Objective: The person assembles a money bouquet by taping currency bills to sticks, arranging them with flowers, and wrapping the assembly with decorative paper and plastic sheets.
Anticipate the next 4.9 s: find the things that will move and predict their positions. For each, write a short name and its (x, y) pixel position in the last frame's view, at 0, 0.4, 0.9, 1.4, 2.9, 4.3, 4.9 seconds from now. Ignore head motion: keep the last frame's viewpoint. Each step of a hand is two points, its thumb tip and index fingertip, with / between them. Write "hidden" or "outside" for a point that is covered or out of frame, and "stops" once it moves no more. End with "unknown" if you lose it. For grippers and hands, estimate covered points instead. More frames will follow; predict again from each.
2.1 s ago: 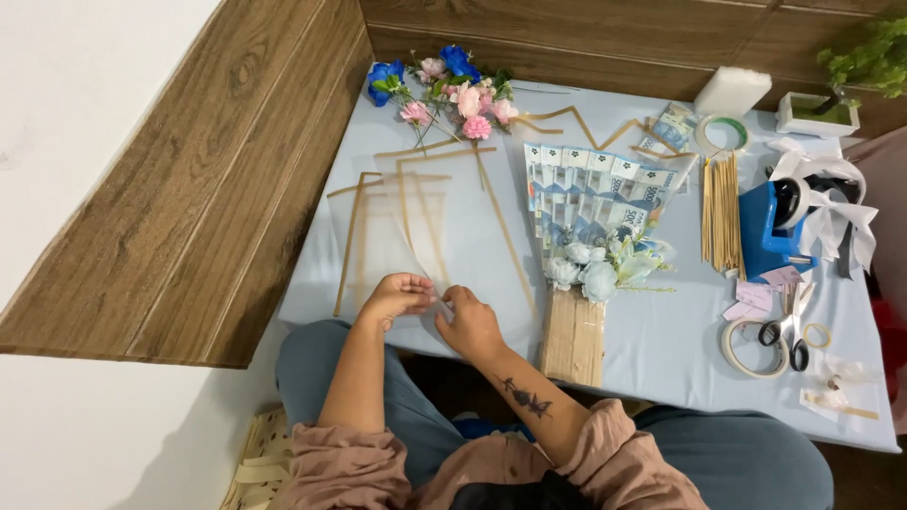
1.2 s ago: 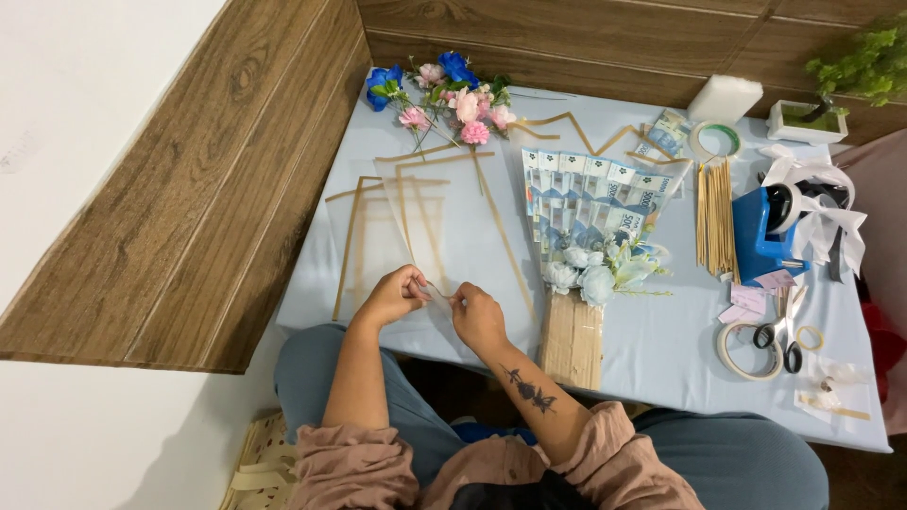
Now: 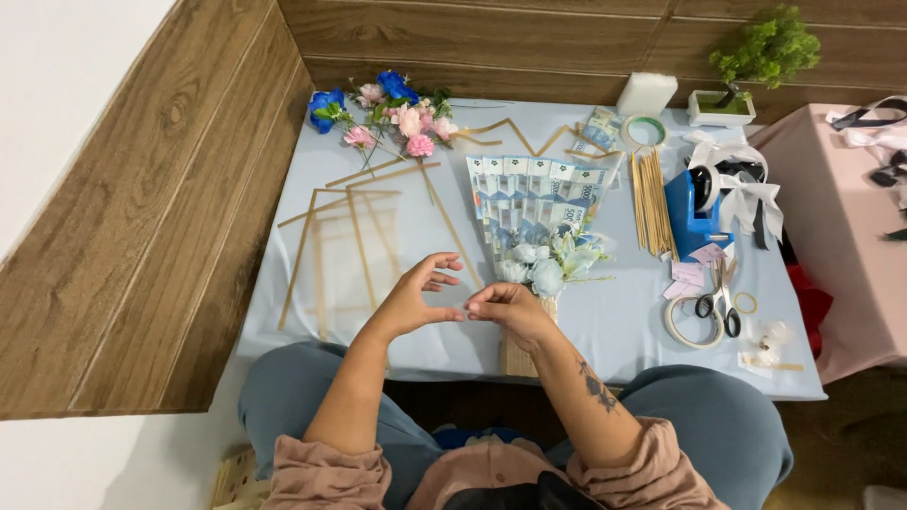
money bouquet with pale blue flowers and cardboard handle: (533, 249) (533, 249) (533, 249) (538, 262) (554, 263) stops
folded translucent gold-edged wrapping sheet: (350, 265) (350, 265) (350, 265) (350, 265) (350, 265) (392, 274) (417, 280)
left hand: (464, 320)/(457, 258) (465, 318)/(466, 292) (489, 332)/(497, 314) (525, 366)/(510, 312) (500, 324)/(502, 304) (414, 309)/(402, 274) (435, 313)/(420, 276)
right hand: (468, 307)/(472, 304) (575, 278)/(575, 275) (579, 303)/(577, 299) (580, 301)/(570, 312) (747, 290)/(748, 286) (545, 346)/(585, 323) (551, 333)/(569, 333)

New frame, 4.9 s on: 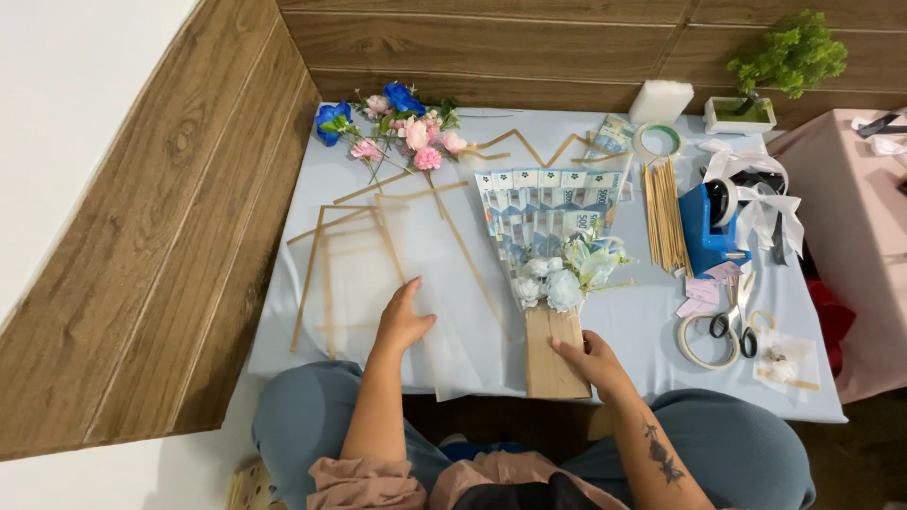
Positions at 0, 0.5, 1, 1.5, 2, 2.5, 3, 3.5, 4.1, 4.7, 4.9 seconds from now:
money bouquet with pale blue flowers and cardboard handle: (551, 265) (532, 273) (533, 273) (548, 266) (554, 260) (528, 284) stops
folded translucent gold-edged wrapping sheet: (415, 283) (423, 288) (424, 289) (439, 291) (459, 280) (453, 269) stops
left hand: (433, 318)/(419, 279) (466, 327)/(439, 291) (444, 340)/(458, 329) (474, 336)/(468, 314) (498, 333)/(485, 301) (494, 332)/(485, 304) (483, 317)/(481, 328) (493, 329)/(488, 336) (495, 339)/(493, 339) (515, 353)/(502, 347) (514, 349)/(504, 348)
right hand: (550, 340)/(570, 339) (535, 353)/(538, 355) (537, 349)/(539, 349) (560, 339)/(560, 341) (565, 347)/(565, 343) (532, 366)/(557, 360) (534, 375)/(556, 367) (531, 377)/(556, 382) stops

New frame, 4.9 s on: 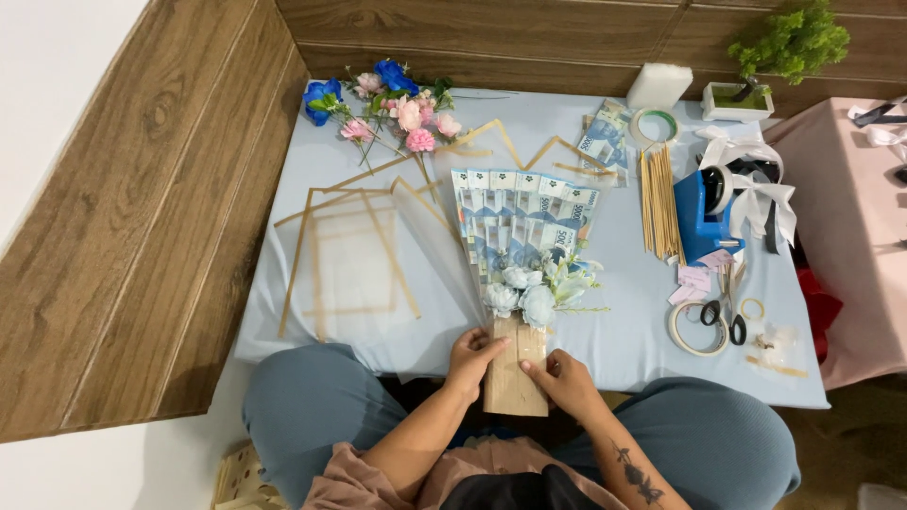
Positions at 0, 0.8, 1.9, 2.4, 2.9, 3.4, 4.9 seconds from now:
folded translucent gold-edged wrapping sheet: (444, 254) (441, 257) (445, 248) (445, 249) (431, 222) (435, 255) (426, 261)
two-peaked gold-edged backing paper: (523, 162) (525, 165) (535, 163) (533, 168) (545, 107) (519, 173) (497, 179)
left hand: (506, 338)/(496, 337) (504, 331)/(494, 315) (494, 320)/(468, 302) (502, 328)/(470, 301) (502, 331)/(460, 278) (505, 332)/(450, 295) (459, 302)/(425, 288)
right hand: (523, 363)/(551, 376) (575, 320)/(565, 333) (526, 351)/(532, 333) (523, 356)/(531, 334) (524, 359)/(564, 330) (525, 353)/(541, 333) (522, 353)/(541, 333)

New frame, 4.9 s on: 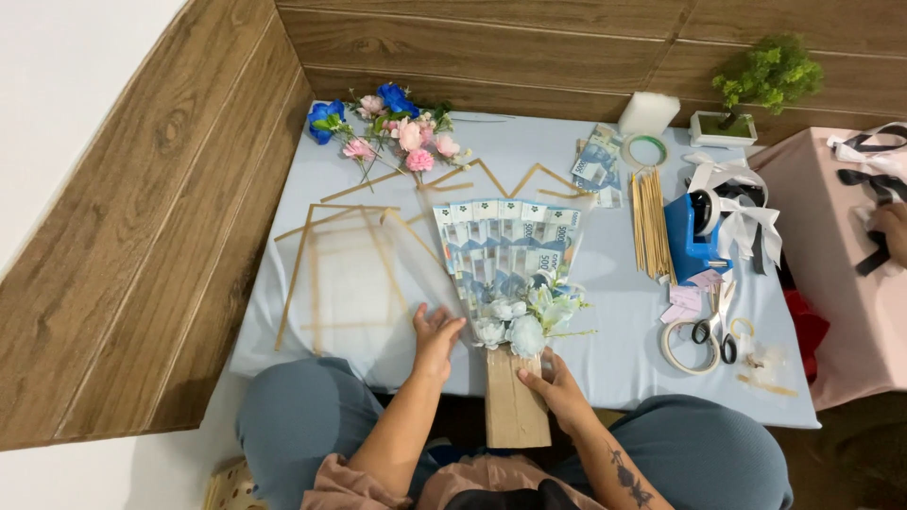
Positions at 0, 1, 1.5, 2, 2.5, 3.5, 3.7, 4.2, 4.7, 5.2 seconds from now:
left hand: (460, 318)/(426, 304) (511, 372)/(504, 369) (511, 368)/(504, 367) (510, 366)/(502, 360) (510, 364)/(502, 361) (512, 366)/(497, 361) (513, 367)/(497, 360) (512, 366)/(494, 361) (509, 367)/(489, 362) (506, 371)/(484, 350)
right hand: (522, 369)/(540, 349) (536, 363)/(537, 367) (619, 337)/(616, 332) (731, 237)/(718, 249) (710, 240)/(739, 262) (722, 260)/(729, 275) (718, 261)/(723, 275) (721, 262)/(731, 270) (626, 304)/(623, 297) (463, 356)/(443, 319)

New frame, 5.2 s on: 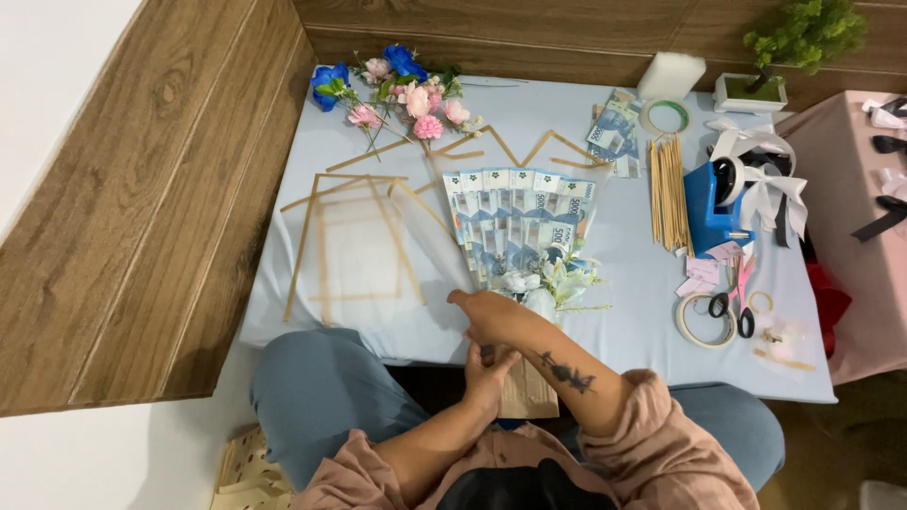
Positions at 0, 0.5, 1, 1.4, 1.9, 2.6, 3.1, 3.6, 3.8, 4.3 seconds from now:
left hand: (515, 351)/(492, 329) (516, 346)/(496, 342) (519, 347)/(497, 339) (520, 343)/(487, 334) (518, 343)/(488, 331) (516, 348)/(502, 339) (524, 342)/(505, 333) (525, 348)/(510, 344) stops
right hand: (471, 335)/(451, 298) (481, 324)/(467, 298) (487, 322)/(472, 299) (489, 324)/(475, 302) (489, 325)/(474, 297) (493, 323)/(485, 310) (502, 319)/(494, 306) (517, 321)/(523, 303) (577, 359)/(579, 370) (569, 333)/(568, 336)

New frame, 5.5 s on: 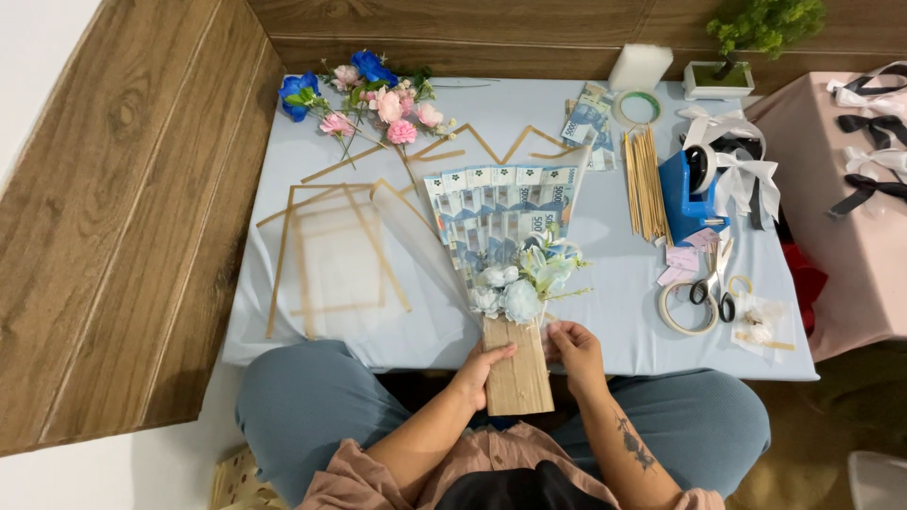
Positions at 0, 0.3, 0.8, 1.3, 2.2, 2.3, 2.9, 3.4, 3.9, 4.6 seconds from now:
left hand: (520, 345)/(504, 332) (520, 344)/(503, 329) (521, 344)/(505, 332) (517, 343)/(504, 332) (516, 346)/(501, 334) (515, 345)/(502, 335) (513, 346)/(513, 350) (515, 347)/(513, 353) (518, 346)/(513, 350) (520, 348)/(507, 342)
right hand: (552, 326)/(550, 329) (552, 337)/(553, 331) (558, 341)/(575, 323) (544, 328)/(555, 333) (549, 321)/(536, 329) (553, 323)/(543, 335) (543, 327)/(540, 334) (536, 334)/(540, 334) (541, 329)/(540, 332) (539, 345)/(539, 338)

